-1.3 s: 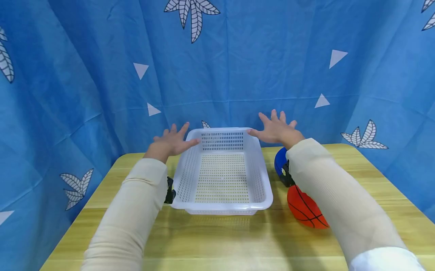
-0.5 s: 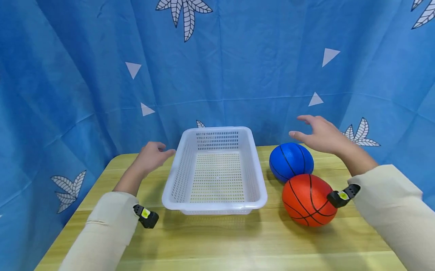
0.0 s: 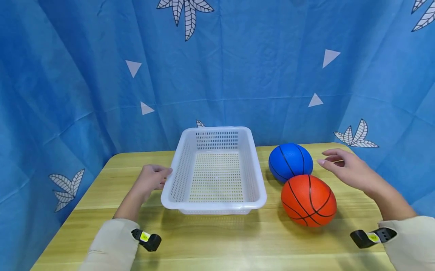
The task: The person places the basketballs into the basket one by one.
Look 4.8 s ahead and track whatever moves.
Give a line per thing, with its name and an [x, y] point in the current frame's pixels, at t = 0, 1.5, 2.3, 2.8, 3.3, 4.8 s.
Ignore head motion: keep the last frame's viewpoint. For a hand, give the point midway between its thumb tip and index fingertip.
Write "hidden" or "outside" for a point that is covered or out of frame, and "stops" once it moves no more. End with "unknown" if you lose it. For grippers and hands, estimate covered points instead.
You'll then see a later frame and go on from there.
orange basketball: [309, 201] [307, 200] [301, 183] [265, 167] [238, 172] [225, 183]
left hand: [174, 169] [177, 177] stops
right hand: [320, 157] [310, 182] [308, 165] [272, 151] [242, 158] [221, 179]

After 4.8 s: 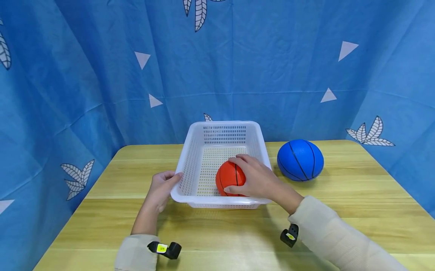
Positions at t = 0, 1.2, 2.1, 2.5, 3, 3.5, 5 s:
orange basketball: [233, 179] [233, 178] [236, 171] stops
blue basketball: [300, 160] [300, 160] [300, 160] [300, 160] [300, 160] [299, 160] [293, 144]
right hand: [229, 174] [229, 171] [251, 152] [282, 143] [296, 155] [299, 161] [296, 143]

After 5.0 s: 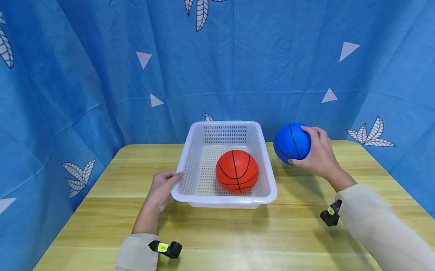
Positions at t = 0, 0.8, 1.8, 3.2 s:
blue basketball: [294, 144] [255, 122] [236, 132] [232, 141]
right hand: [296, 143] [258, 122] [237, 131] [233, 136]

